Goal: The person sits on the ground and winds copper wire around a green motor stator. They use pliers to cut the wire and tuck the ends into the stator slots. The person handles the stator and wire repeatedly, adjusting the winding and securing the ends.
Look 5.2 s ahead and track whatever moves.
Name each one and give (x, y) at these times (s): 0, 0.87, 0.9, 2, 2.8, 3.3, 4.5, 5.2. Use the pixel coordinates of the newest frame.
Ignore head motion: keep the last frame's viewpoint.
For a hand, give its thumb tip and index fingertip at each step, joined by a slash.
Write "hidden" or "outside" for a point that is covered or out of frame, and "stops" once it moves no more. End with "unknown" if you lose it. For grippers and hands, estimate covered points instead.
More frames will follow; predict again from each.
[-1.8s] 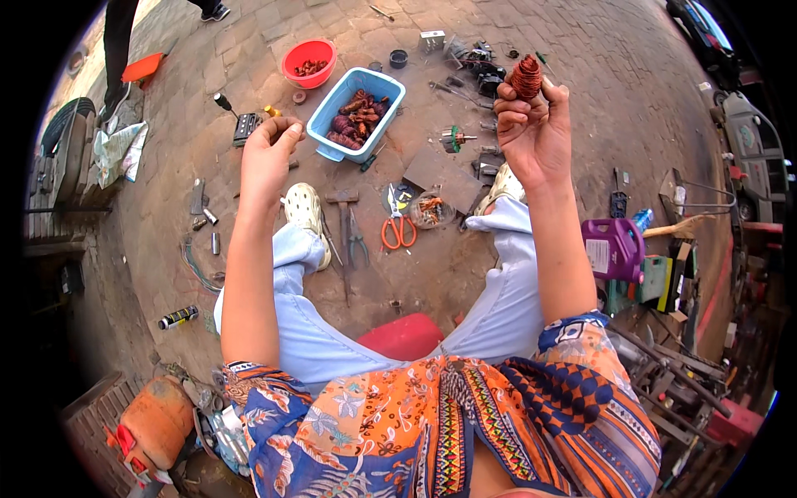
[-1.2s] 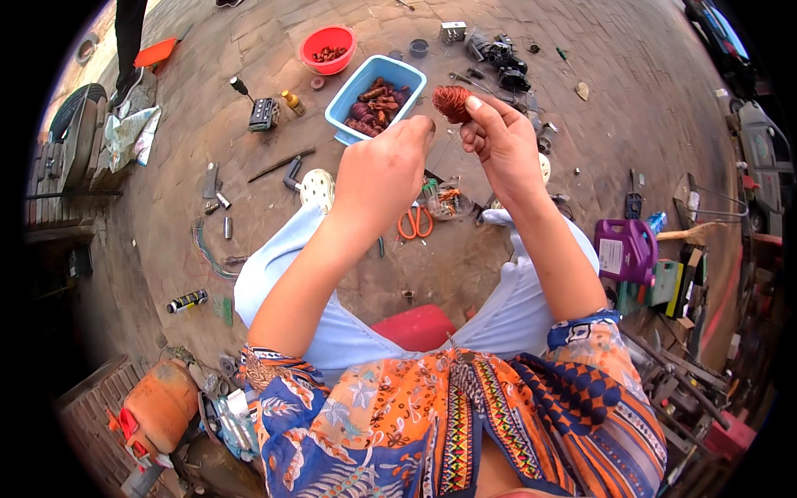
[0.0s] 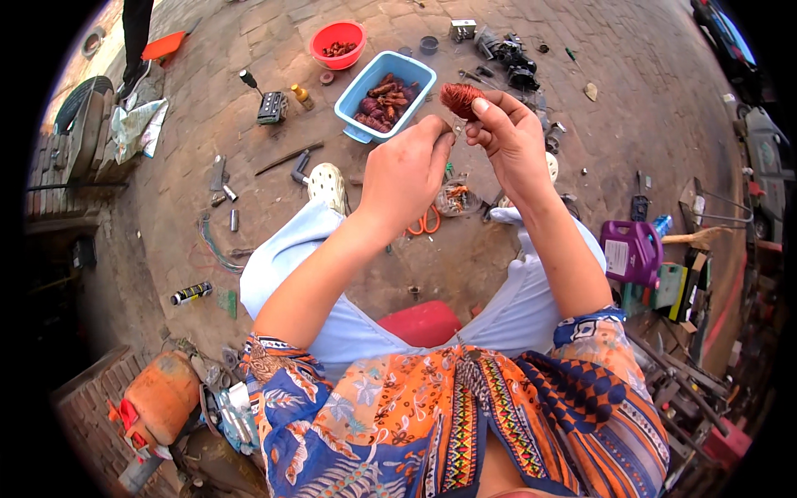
copper wire bundle: (462, 101) (433, 153) (430, 154) (448, 128) (451, 116) (454, 122) (508, 126) (541, 63)
green motor stator with metal shaft: hidden (420, 230) (421, 224) (436, 159) (437, 174) (446, 172) (448, 239) (528, 90)
left hand: (446, 138)/(441, 134) (428, 139)/(422, 129) (427, 141)/(421, 130) (383, 113)/(393, 102) (316, 72)/(338, 82) (386, 92)/(395, 40) (361, 98)/(358, 101) (502, 236)/(500, 230)
right hand: (477, 101)/(468, 99) (434, 169)/(429, 142) (433, 171)/(428, 143) (447, 142)/(447, 121) (448, 128)/(449, 112) (453, 135)/(451, 110) (519, 142)/(491, 101) (533, 71)/(542, 61)

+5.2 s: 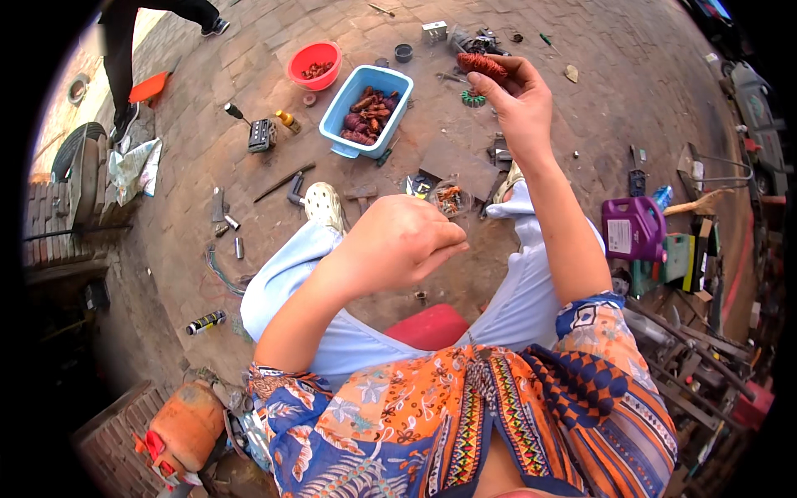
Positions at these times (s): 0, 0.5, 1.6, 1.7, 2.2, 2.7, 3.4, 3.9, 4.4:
copper wire bundle: (482, 66) (389, 141) (404, 110) (415, 90) (396, 136) (385, 151) (397, 137) (389, 134) (391, 133)
green motor stator with metal shaft: (473, 96) hidden (388, 193) (414, 139) (379, 214) (386, 189) (387, 191) (378, 208) hidden
left hand: (456, 248)/(454, 242) (412, 280)/(415, 262) (334, 146)/(332, 139) (364, 162)/(361, 153) (377, 164)/(374, 155) (339, 129)/(353, 132) (374, 153)/(375, 145) (378, 149)/(383, 155) (380, 151)/(378, 155)
right hand: (474, 77)/(485, 63) (389, 147)/(391, 143) (416, 117)/(402, 101) (428, 94)/(416, 88) (391, 150)/(389, 130) (391, 160)/(379, 136) (394, 151)/(392, 131) (398, 139)/(386, 127) (384, 143)/(398, 126)

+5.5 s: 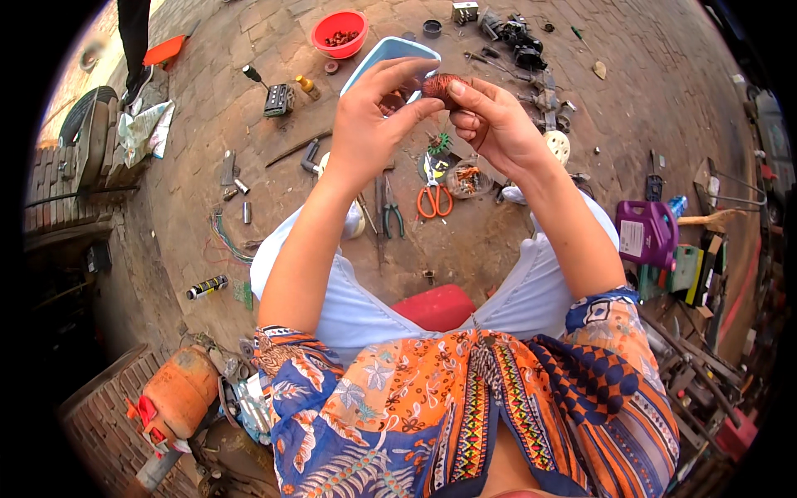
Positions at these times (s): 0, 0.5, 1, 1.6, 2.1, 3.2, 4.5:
copper wire bundle: (442, 90) (440, 100) (437, 100) (459, 82) (481, 72) (452, 99) (456, 96)
green motor stator with metal shaft: (437, 143) (438, 150) (433, 163) (422, 161) (415, 159) (391, 167) (426, 182)
left hand: (431, 108)/(431, 67) (436, 114)/(445, 77) (441, 117)/(442, 83) (467, 139)/(472, 128) (447, 107)/(458, 126) (424, 100)/(433, 113) (452, 120)/(460, 126)
right hand: (458, 83)/(439, 91) (462, 90)/(441, 96) (457, 98)/(441, 96) (479, 76)/(467, 77) (496, 66)/(483, 69) (463, 91)/(450, 93) (476, 83)/(456, 92)

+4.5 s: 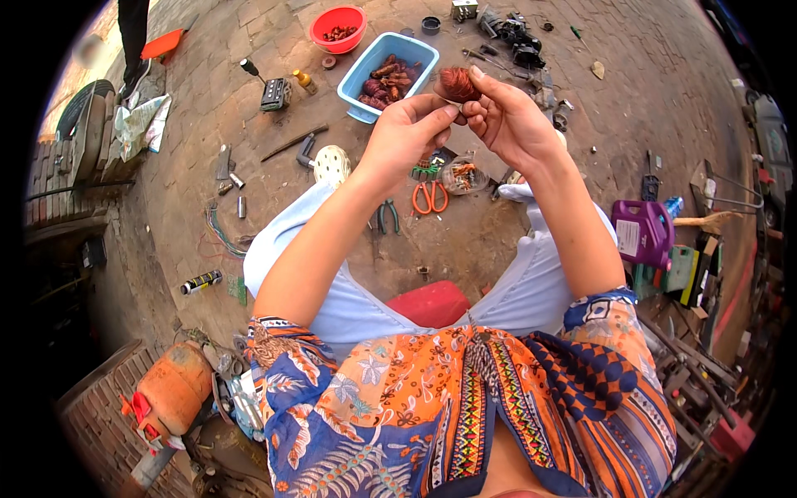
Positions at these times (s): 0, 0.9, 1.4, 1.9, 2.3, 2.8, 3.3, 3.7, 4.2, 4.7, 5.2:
copper wire bundle: (458, 85) (442, 126) (419, 92) (442, 69) (447, 70) (459, 81) (466, 140) (475, 92) (461, 89) (455, 99) (472, 83)
green motor stator with metal shaft: (426, 171) (408, 150) (398, 139) (412, 137) (422, 135) (435, 133) (401, 107) (434, 110) (444, 126) (424, 113) (433, 100)
left hand: (454, 109)/(461, 116) (420, 125)/(427, 95) (418, 106)/(423, 95) (425, 114)/(440, 125) (425, 113)/(442, 114) (455, 148)/(450, 134) (412, 121)/(427, 83) (450, 131)/(433, 84) (470, 142)/(425, 107) (432, 132)/(415, 93) (448, 113)/(438, 80)
right hand: (478, 72)/(458, 81) (446, 120)/(441, 118) (431, 101)/(427, 81) (440, 82)/(450, 60) (447, 78)/(450, 60) (479, 79)/(459, 69) (471, 143)/(466, 126) (468, 98)/(478, 83) (475, 82)/(467, 77) (471, 89)/(454, 85) (499, 75)/(469, 77)

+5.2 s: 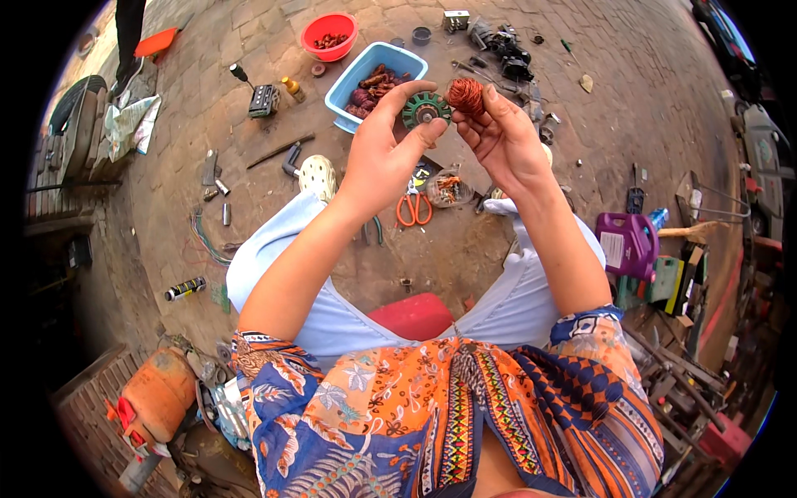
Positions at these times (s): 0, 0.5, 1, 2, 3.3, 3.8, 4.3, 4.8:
copper wire bundle: (466, 96) (459, 117) (451, 137) (274, 49) (226, 61) (230, 66) (252, 30) (364, 48)
green motor stator with metal shaft: (426, 112) (431, 142) (441, 168) (280, 72) (227, 81) (228, 94) (251, 61) (361, 72)
green-handled long-nose pliers: (372, 223) (372, 223) (372, 223) (372, 223) (382, 202) (374, 191) (379, 173) (396, 203)
left hand: (441, 126)/(431, 93) (430, 130)/(440, 111) (454, 144)/(456, 121) (249, 52)/(283, 37) (209, 57)/(240, 53) (216, 58)/(241, 59) (242, 31)/(268, 19) (361, 49)/(375, 40)
right hand: (493, 89)/(463, 90) (479, 103)/(456, 112) (467, 123)/(450, 132) (362, 208)/(372, 198) (350, 194)/(368, 191) (350, 168)/(344, 170) (407, 139)/(362, 147) (477, 156)/(438, 163)

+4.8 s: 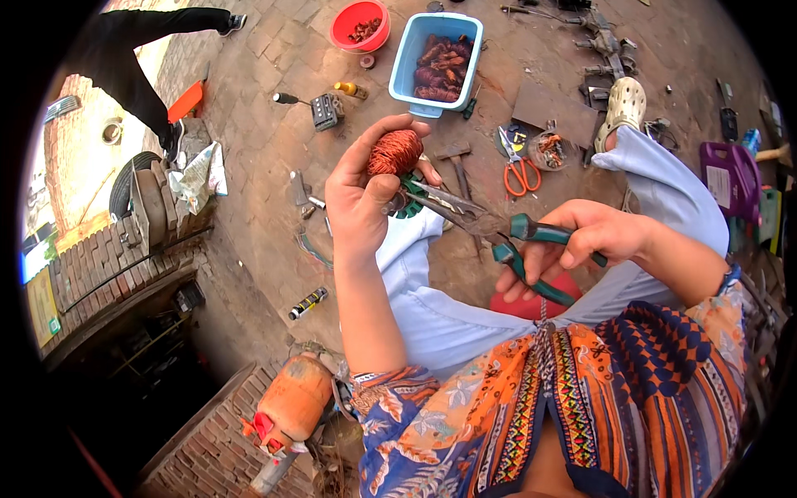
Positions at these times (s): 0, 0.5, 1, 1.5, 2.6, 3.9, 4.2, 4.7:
copper wire bundle: (395, 154) (422, 163) (421, 164) (421, 130) (539, 190) (511, 182) (508, 194) (451, 149)
green motor stator with metal shaft: (406, 195) (433, 206) (430, 205) (430, 176) (517, 228) (476, 237) (479, 245) (301, 204)
green-handled long-nose pliers: (501, 233) (506, 236) (508, 233) (508, 191) (520, 201) stops
left hand: (390, 181)/(403, 117) (412, 198)/(434, 121) (424, 199)/(435, 126) (413, 135)/(425, 107) (539, 183)/(544, 180) (499, 207)/(490, 178) (497, 212)/(492, 189) (270, 199)/(283, 180)
right hand: (576, 264)/(532, 279) (599, 263)/(563, 285) (572, 265)/(562, 268) (565, 222)/(551, 215) (546, 209)/(533, 175) (521, 195)/(502, 166) (513, 199)/(501, 183) (453, 136)/(448, 140)

